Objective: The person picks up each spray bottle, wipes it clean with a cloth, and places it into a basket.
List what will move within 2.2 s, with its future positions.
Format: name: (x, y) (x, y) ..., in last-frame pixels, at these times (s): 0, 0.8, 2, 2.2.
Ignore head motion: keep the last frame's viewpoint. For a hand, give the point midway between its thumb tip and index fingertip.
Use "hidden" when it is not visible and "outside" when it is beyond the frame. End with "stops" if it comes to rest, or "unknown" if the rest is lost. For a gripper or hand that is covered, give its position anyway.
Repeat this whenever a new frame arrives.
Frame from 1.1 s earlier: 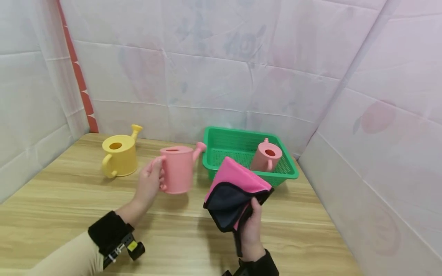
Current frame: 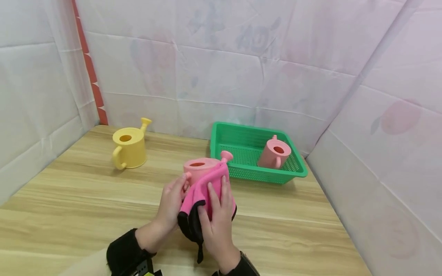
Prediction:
pink watering can with sprinkler head: (200, 172) (203, 173) (198, 156) (201, 154)
pink and black cloth: (206, 198) (208, 198) (205, 184) (208, 180)
left hand: (193, 184) (193, 186) (187, 170) (190, 169)
right hand: (212, 196) (217, 191) (214, 173) (214, 168)

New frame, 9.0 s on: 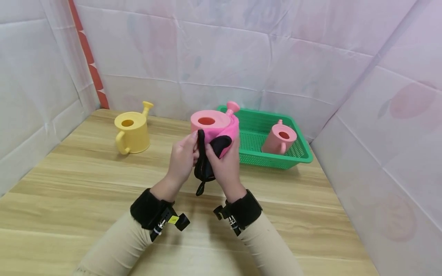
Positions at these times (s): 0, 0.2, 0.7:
pink and black cloth: hidden (217, 145) (230, 138)

